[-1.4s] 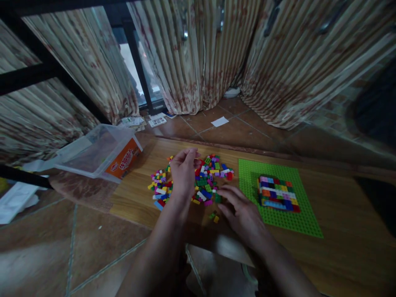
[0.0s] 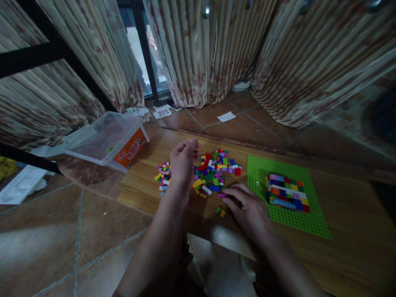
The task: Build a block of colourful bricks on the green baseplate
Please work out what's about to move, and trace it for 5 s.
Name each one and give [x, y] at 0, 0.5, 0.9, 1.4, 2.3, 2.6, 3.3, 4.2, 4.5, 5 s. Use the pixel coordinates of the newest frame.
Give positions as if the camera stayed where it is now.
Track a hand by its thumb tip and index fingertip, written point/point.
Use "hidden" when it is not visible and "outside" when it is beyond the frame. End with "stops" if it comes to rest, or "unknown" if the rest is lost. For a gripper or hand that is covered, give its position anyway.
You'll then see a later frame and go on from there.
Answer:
small lime green brick: [218, 210] [217, 210] [216, 207] [218, 205] [239, 194] [240, 196] [236, 194] [238, 195] [283, 191] [293, 195]
left hand: [199, 141]/[198, 143] [205, 142]/[203, 143] [208, 143]/[204, 143] [200, 140]/[197, 141] [222, 167]/[232, 164] [221, 169]/[225, 168] [225, 169]/[227, 170] [233, 178]/[235, 181] [245, 178]/[247, 181] [287, 213]/[290, 201]
right hand: [226, 197]/[221, 195] [218, 215]/[219, 210] [217, 212]/[216, 210] [220, 208]/[216, 206] [244, 198]/[236, 193] [243, 199]/[236, 194] [239, 201]/[234, 196] [242, 198]/[237, 199] [288, 194]/[277, 190] [299, 199]/[289, 195]

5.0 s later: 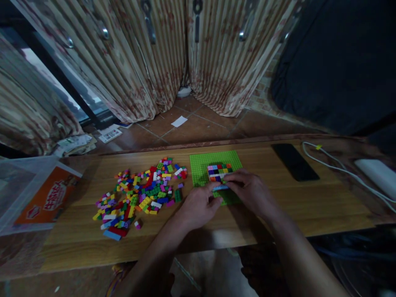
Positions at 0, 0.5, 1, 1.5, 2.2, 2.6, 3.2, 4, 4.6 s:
left hand: [221, 199]/[223, 186] [223, 199]/[225, 188] [224, 200]/[224, 186] [225, 201]/[223, 189] [223, 201]/[222, 187] [194, 179]/[196, 171] [159, 175]/[166, 169] [154, 175]/[160, 171] [177, 177]/[183, 173]
right hand: [228, 182]/[222, 182] [227, 182]/[223, 179] [226, 178]/[229, 178] [225, 179]/[229, 178] [228, 176]/[229, 178] [238, 165]/[236, 171] [191, 195]/[186, 194] [180, 187]/[179, 189] [198, 186]/[195, 188]

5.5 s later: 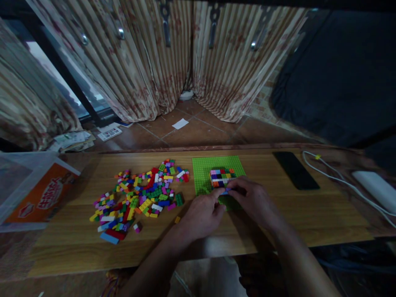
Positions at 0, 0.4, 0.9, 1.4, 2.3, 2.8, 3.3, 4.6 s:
left hand: [224, 207]/[227, 189] [223, 206]/[227, 189] [223, 206]/[226, 188] [224, 206]/[226, 188] [223, 207]/[225, 188] [223, 208]/[224, 189] [223, 207]/[223, 189] [222, 196]/[222, 195]

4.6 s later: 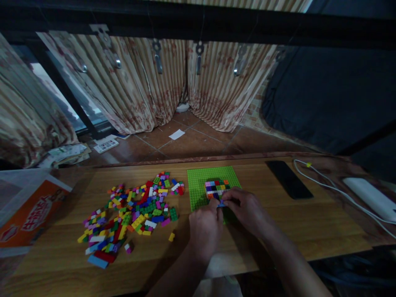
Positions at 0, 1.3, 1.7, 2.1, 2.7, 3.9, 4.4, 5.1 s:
long magenta brick: [165, 222] [165, 222] [165, 222] [165, 222] hidden [164, 225] [164, 219] [182, 202]
left hand: [217, 209]/[218, 207] [217, 203]/[220, 204] [217, 206]/[219, 204] [219, 208]/[220, 208] [183, 186]/[187, 183] [138, 181]/[145, 179] [149, 182]/[154, 180] [179, 204]/[186, 198]
right hand: [225, 201]/[221, 203] [227, 199]/[222, 201] [229, 192]/[233, 183] [225, 197]/[227, 185] [231, 185]/[230, 181] [168, 225]/[165, 226] [166, 221]/[164, 223] [188, 204]/[184, 191]

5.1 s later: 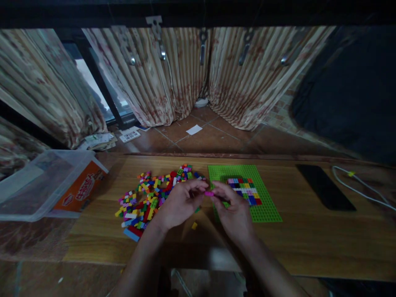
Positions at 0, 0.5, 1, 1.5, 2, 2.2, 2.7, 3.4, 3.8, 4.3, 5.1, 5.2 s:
small yellow brick: [194, 225] [194, 225] [193, 225] [220, 197] [263, 185] [251, 192] [242, 197] stops
long magenta brick: [209, 193] [186, 184] [188, 188] [192, 190] hidden hidden hidden hidden hidden hidden hidden hidden
left hand: [206, 195]/[212, 190] [186, 184]/[191, 183] [189, 189]/[193, 191] [193, 192]/[197, 191] [223, 201]/[228, 199] [229, 206]/[234, 200] [236, 216]/[240, 205] [239, 219]/[244, 207] stops
right hand: [213, 196]/[210, 183] [203, 207]/[196, 206] [195, 228]/[193, 232] [224, 197]/[217, 193] [263, 185]/[261, 183] [251, 192]/[248, 190] [245, 196]/[241, 196] [245, 192]/[240, 195] [243, 192]/[241, 196] [244, 192]/[240, 196] [250, 187]/[249, 193] [250, 188]/[251, 190]

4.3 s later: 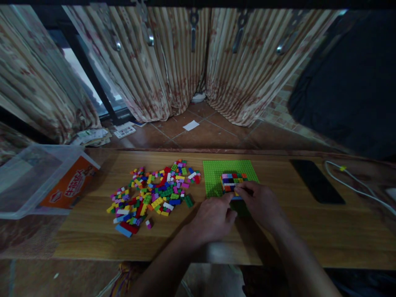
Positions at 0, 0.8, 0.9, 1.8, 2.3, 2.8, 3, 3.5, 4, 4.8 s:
small yellow brick with magenta piece: hidden hidden hidden hidden hidden hidden hidden hidden [170, 175] [202, 188]
left hand: [235, 214]/[237, 203] [234, 212]/[236, 203] [234, 213]/[236, 204] [235, 214]/[236, 197] [199, 186]/[205, 184] [145, 177]/[153, 174] [150, 178]/[159, 172] [159, 178]/[165, 177] [174, 178]/[174, 175] [210, 191]/[206, 188]
right hand: [237, 187]/[234, 191] [243, 182]/[242, 188] [243, 183]/[245, 185] [238, 189]/[244, 182] [243, 182]/[245, 181] [237, 184]/[239, 184] [236, 184]/[238, 184] [239, 183]/[240, 183] [221, 187]/[220, 185] [205, 189]/[204, 190]

